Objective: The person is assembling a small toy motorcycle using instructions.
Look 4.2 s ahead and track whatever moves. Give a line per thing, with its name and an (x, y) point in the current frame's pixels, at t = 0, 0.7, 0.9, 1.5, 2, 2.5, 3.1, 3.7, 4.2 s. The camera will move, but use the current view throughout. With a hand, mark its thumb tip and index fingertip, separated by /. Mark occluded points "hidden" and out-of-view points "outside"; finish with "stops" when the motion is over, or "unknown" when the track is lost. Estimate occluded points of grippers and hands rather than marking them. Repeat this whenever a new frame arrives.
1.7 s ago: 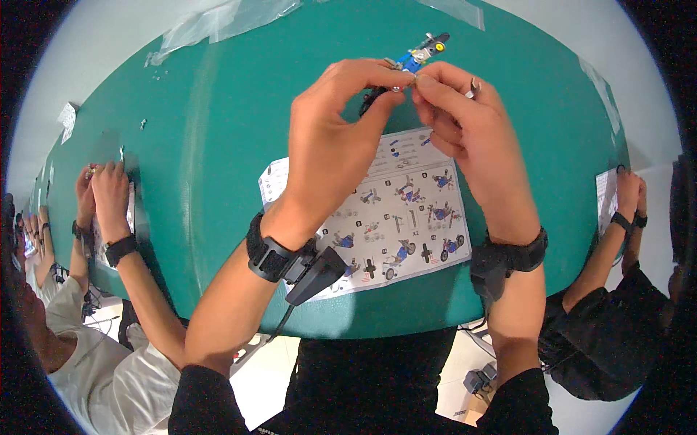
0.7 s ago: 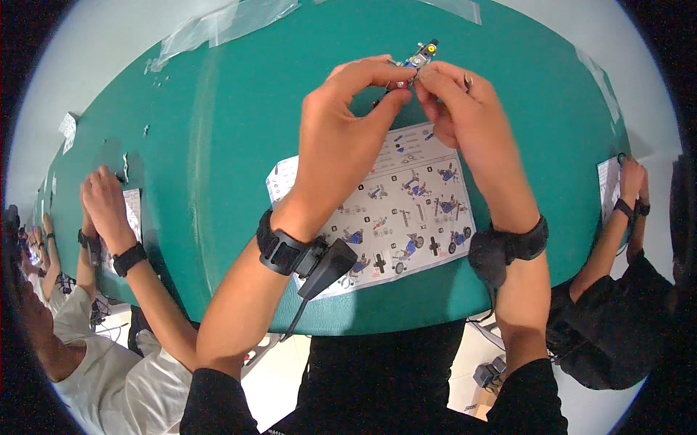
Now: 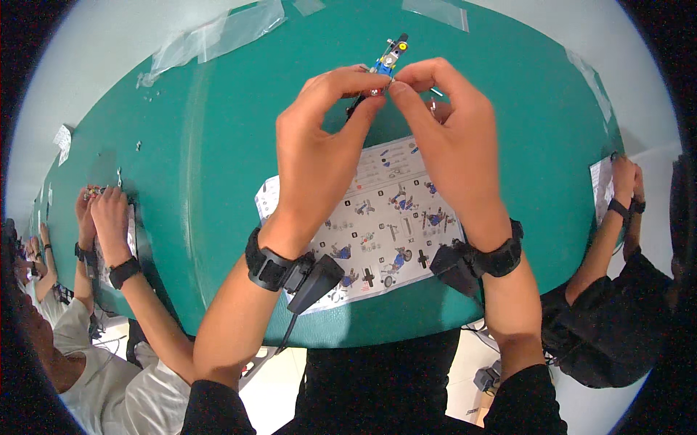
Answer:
blue toy motorcycle: (381, 69) (382, 64) (380, 67) (380, 72) (371, 97) (370, 102) (372, 99) stops
silver metal keyring: (392, 80) (393, 81) (392, 85) (385, 91) (395, 89) (389, 93) stops
left hand: (375, 104)/(380, 79) (374, 103)/(383, 82) (372, 103)/(382, 87) (366, 103)/(377, 87) (364, 104)/(356, 86) (359, 113)/(356, 96) (364, 114)/(362, 95) (364, 114)/(362, 99) (371, 116)/(367, 102)
right hand: (396, 86)/(400, 83) (393, 86)/(399, 83) (392, 90)/(396, 87) (394, 97)/(380, 101) (405, 92)/(391, 81) (403, 98)/(397, 85) (409, 100)/(402, 91) (409, 96)/(400, 88) (417, 93)/(402, 86)

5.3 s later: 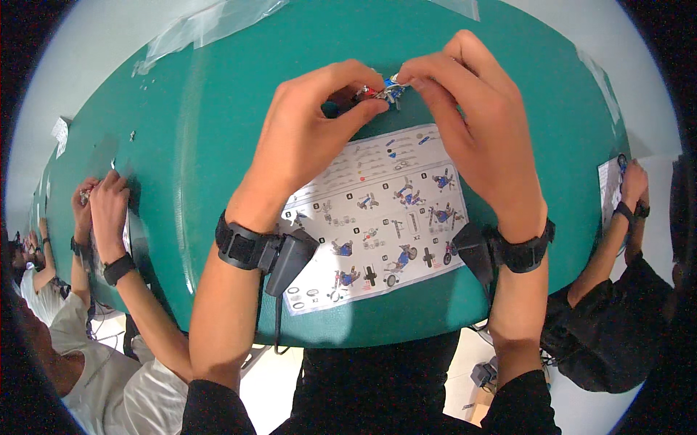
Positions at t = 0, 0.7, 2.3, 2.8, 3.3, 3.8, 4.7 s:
blue toy motorcycle: (383, 90) (389, 99) (385, 98) (393, 104) (377, 99) (376, 94) (384, 97)
silver metal keyring: (397, 84) (392, 94) (402, 90) (394, 98) (387, 83) (392, 88) (395, 84)
right hand: (423, 79)/(412, 71) (421, 92)/(407, 79) (430, 94)/(412, 78) (434, 109)/(409, 86) (418, 87)/(406, 72) (412, 93)/(407, 87) (425, 86)/(411, 73)

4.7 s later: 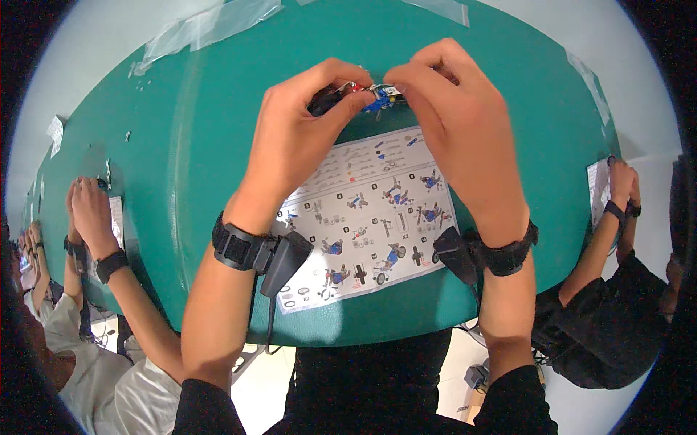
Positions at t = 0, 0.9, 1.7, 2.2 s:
right hand: (414, 89)/(401, 76) (415, 93)/(401, 77) (411, 83)/(404, 81) (386, 102)/(390, 99)

